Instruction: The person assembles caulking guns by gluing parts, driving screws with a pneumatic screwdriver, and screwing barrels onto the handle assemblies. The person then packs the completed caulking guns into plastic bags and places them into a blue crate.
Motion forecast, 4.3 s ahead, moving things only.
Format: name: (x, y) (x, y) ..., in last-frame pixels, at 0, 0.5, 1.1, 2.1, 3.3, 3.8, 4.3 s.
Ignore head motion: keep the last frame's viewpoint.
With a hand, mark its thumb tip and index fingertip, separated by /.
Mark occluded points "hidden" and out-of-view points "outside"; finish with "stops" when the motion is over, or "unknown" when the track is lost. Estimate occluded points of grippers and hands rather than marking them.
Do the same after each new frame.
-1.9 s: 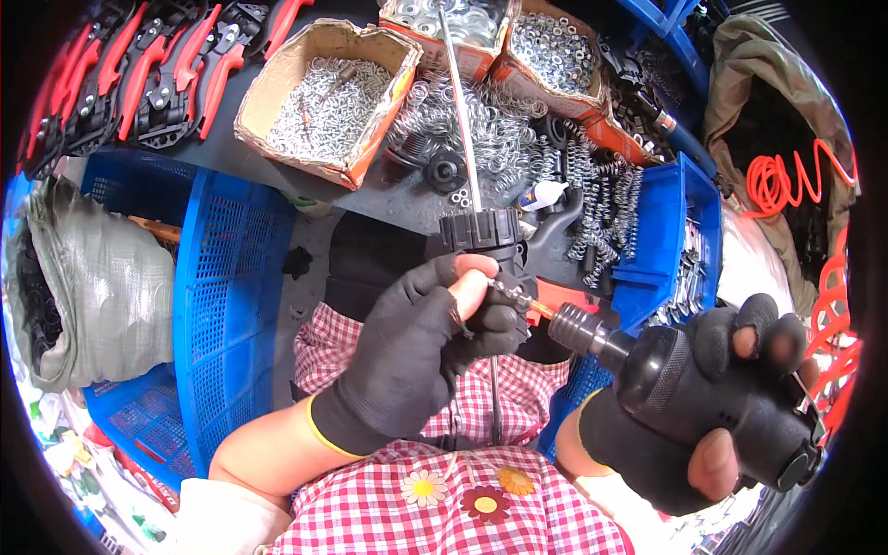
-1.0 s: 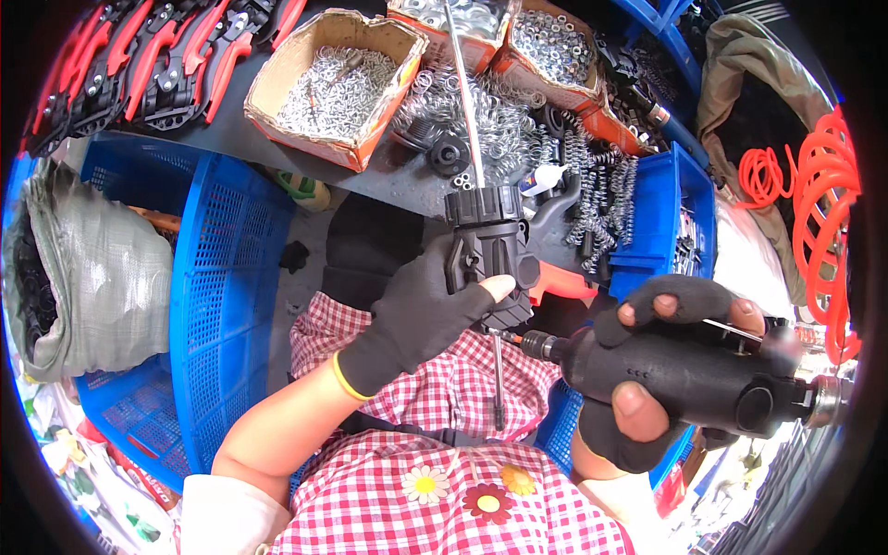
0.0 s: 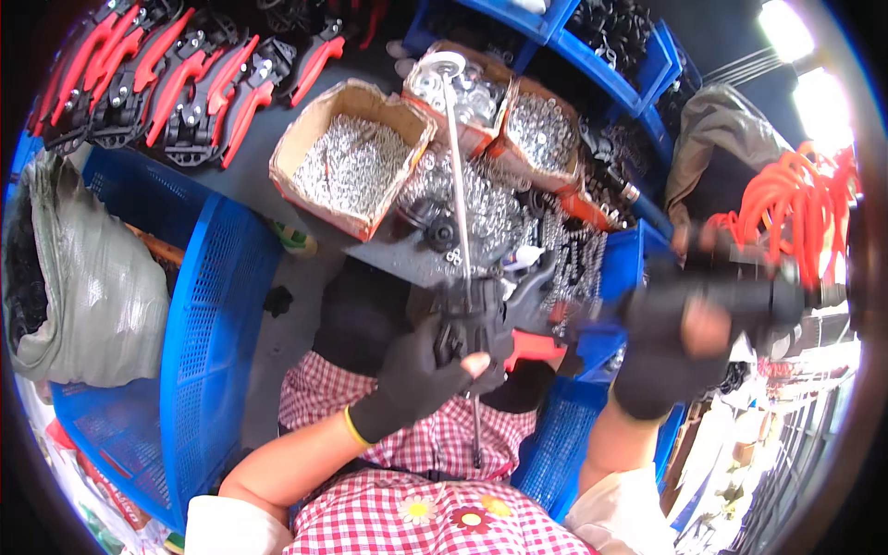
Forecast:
caulking gun handle assembly with red trigger: (475, 326) (392, 418) (327, 548) outside (707, 507) (581, 284) (570, 293)
black pneumatic screwdriver: (701, 305) (584, 118) hidden hidden hidden (583, 96) (583, 96)
black tube barrel: hidden hidden hidden hidden (580, 501) (494, 438) (502, 434)
left hand: (482, 358)/(461, 324) (414, 479)/(382, 410) outside outside (646, 554)/(705, 448) (590, 312)/(567, 251) (561, 373)/(555, 277)
right hand: (715, 303)/(743, 237) (557, 133)/(554, 119) outside/(297, 506) outside (553, 530)/(543, 496) (519, 369)/(512, 370) (489, 352)/(490, 354)

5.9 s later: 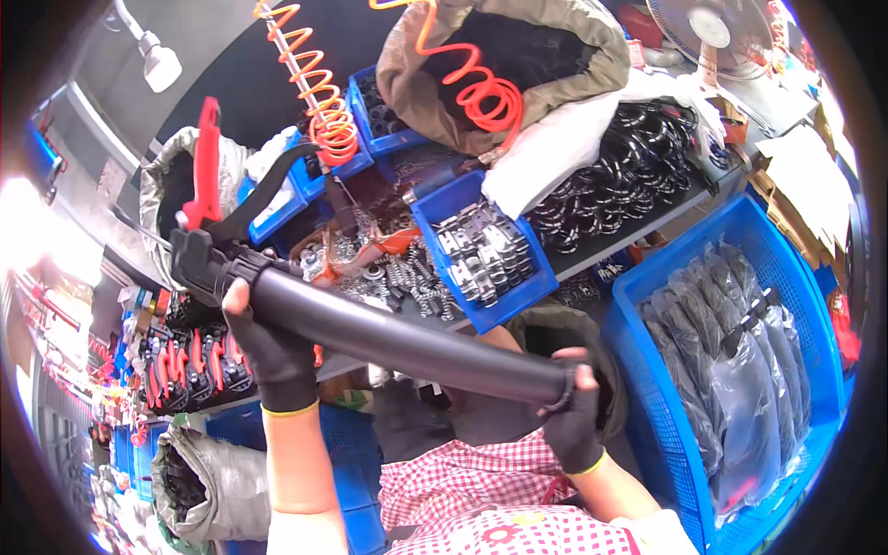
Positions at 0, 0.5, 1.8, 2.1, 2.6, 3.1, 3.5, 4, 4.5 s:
caulking gun handle assembly with red trigger: (205, 261) (426, 427) (546, 332) (692, 211) (685, 247) (559, 375) (559, 297) (630, 135) (576, 201)
black tube barrel: (402, 340) (465, 479) hidden (544, 340) (666, 365) (615, 385) (621, 371) (630, 350) (552, 409)
black barrel end cap: (566, 386) hidden hidden (434, 396) (650, 426) (647, 423) (643, 420) (638, 416) (550, 494)
clear plastic bag: hidden hidden hidden hidden (544, 154) (585, 103) (612, 85) (658, 126) (583, 222)
left hand: (239, 282)/(272, 252) (381, 489)/(425, 396) (500, 397)/(520, 309) (620, 225)/(602, 200) (488, 189)/(478, 188) (562, 94)/(562, 79) (593, 66)/(578, 71) (549, 283)/(606, 268) (555, 395)/(565, 362)
right hand: (574, 392)/(559, 371) (506, 503)/(462, 483) (607, 295)/(611, 308) (562, 376)/(626, 293) (657, 354)/(706, 267) (574, 400)/(614, 339) (561, 366)/(610, 275) (578, 274)/(687, 179) (617, 401)/(619, 333)

